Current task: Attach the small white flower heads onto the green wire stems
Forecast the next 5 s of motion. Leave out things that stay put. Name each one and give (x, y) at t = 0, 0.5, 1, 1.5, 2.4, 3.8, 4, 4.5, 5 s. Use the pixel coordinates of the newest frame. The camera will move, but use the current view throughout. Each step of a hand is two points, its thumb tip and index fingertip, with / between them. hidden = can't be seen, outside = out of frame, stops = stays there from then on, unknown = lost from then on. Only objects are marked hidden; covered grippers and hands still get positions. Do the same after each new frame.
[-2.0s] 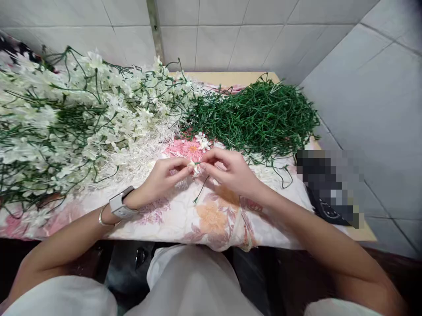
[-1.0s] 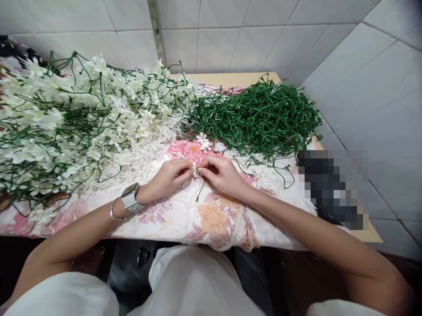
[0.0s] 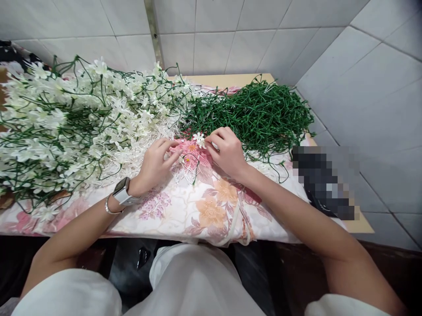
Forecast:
small white flower head: (199, 139) (190, 159) (190, 155) (177, 145) (177, 147) (192, 160) (194, 159) (192, 162) (193, 163)
left hand: (182, 151)/(182, 146) (191, 159)/(193, 153) (187, 155)/(185, 153) (179, 147)/(177, 143) (181, 149)/(180, 142) (196, 172)/(197, 159) (193, 167)/(197, 156) (191, 164)/(191, 159) (193, 169)/(193, 163)
right hand: (207, 142)/(204, 148) (194, 156)/(194, 159) (196, 157)/(196, 150) (198, 170)/(195, 173) (199, 179)/(203, 180) (197, 162)/(194, 167) (198, 161)/(194, 151) (198, 163)/(194, 163) (194, 167)/(193, 163)

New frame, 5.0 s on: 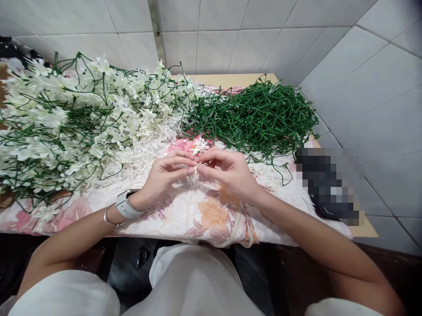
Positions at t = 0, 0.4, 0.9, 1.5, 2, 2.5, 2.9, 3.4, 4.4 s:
green wire stem: hidden hidden hidden (217, 158) (201, 162) (201, 165) (201, 168) (197, 168) (196, 171)
small white flower head: (197, 164) (194, 158) (180, 150) (179, 152) (191, 163) (193, 168) stops
left hand: (197, 170)/(197, 164) (196, 165)/(199, 170) (180, 154)/(181, 156) (179, 157)/(179, 161) (188, 166)/(187, 173) (192, 170)/(189, 175) (194, 171)/(187, 178) (191, 169)/(184, 174) (193, 172)/(186, 178)
right hand: (198, 168)/(196, 164) (198, 167)/(196, 168) (189, 165)/(186, 165) (222, 167)/(224, 171) (203, 161)/(206, 167) (202, 165)/(203, 171) (203, 170)/(202, 176) (199, 169)/(199, 175) (199, 172)/(198, 178)

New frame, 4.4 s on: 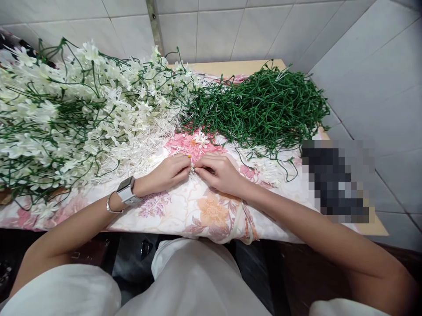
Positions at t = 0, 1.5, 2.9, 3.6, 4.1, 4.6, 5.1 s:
small white flower head: hidden hidden (189, 162) (193, 161) (194, 164) (191, 157) (187, 153)
green wire stem: hidden hidden hidden hidden hidden (217, 139) (213, 161)
left hand: (192, 168)/(185, 174) (121, 96)/(119, 77) (195, 168)/(199, 152) (198, 171)/(202, 145) (196, 160)/(204, 177) (193, 156)/(191, 171) (187, 151)/(185, 168)
right hand: (197, 168)/(197, 175) (198, 155)/(196, 156) (200, 158)/(200, 158) (195, 162)/(199, 164) (200, 171)/(191, 172) (214, 137)/(209, 136) (218, 158)/(215, 162)

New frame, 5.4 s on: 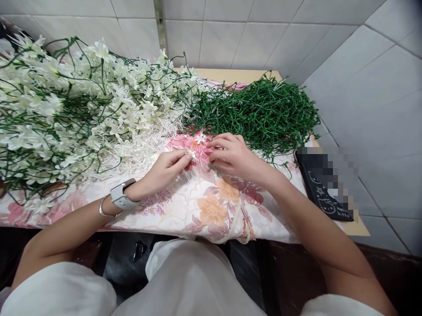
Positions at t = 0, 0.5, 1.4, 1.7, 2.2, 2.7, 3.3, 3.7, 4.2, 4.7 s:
small white flower head: (193, 155) (198, 166) (197, 168) (198, 170) (216, 151) hidden hidden hidden hidden hidden
green wire stem: (211, 160) (210, 177) (201, 175) (201, 177) (217, 142) hidden hidden hidden hidden hidden
small white flower head: (200, 138) (200, 138) (200, 138) (200, 138) (200, 138) (193, 143) (183, 149) (179, 144) (190, 153) (189, 157)
left hand: (192, 156)/(188, 170) (197, 165)/(188, 177) (195, 168)/(190, 177) (198, 170)/(192, 179) (180, 152)/(178, 153) (185, 146)/(184, 147) (184, 150)/(182, 146) (180, 148)/(172, 147) (188, 158)/(190, 150) (192, 163)/(194, 153)
right hand: (212, 162)/(210, 164) (207, 164)/(202, 163) (200, 168)/(198, 172) (201, 168)/(199, 174) (219, 141)/(213, 144) (197, 141)/(195, 143) (194, 157)/(190, 154) (195, 155)/(195, 156) (199, 153)/(195, 156) (195, 158)/(190, 161)

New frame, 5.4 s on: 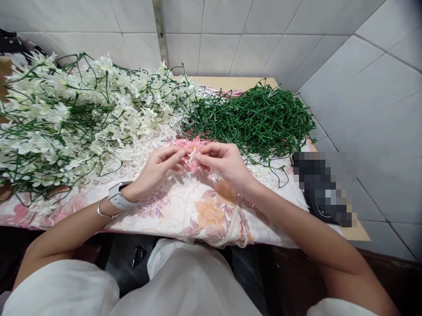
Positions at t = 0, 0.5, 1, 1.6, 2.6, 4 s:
small white flower head: hidden hidden hidden hidden (215, 149) (194, 180)
green wire stem: hidden hidden hidden hidden (221, 151) (193, 170)
small white flower head: (193, 154) (194, 157) (185, 159) (190, 167) stops
left hand: (186, 154)/(191, 153) (187, 155)/(196, 163) (192, 163)/(192, 165) (195, 168)/(189, 178) (193, 165)/(189, 175) (190, 169)/(185, 176)
right hand: (193, 157)/(198, 159) (201, 159)/(200, 167) (191, 169)/(188, 171) (193, 164)/(194, 167) (218, 157)/(212, 156) (194, 170)/(195, 172)

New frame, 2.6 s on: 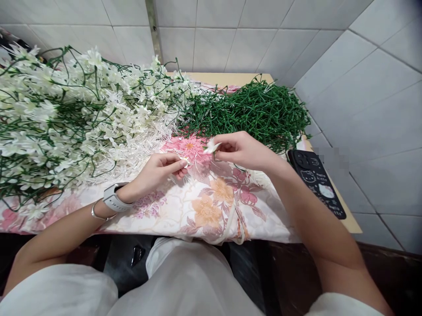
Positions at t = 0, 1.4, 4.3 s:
small white flower head: (211, 147) (191, 179) hidden
green wire stem: (217, 148) (189, 168) hidden
left hand: (189, 163)/(185, 173) (186, 168)/(182, 174) (219, 166)/(222, 169)
right hand: (214, 154)/(208, 154) (190, 168)/(191, 170) (235, 148)/(223, 133)

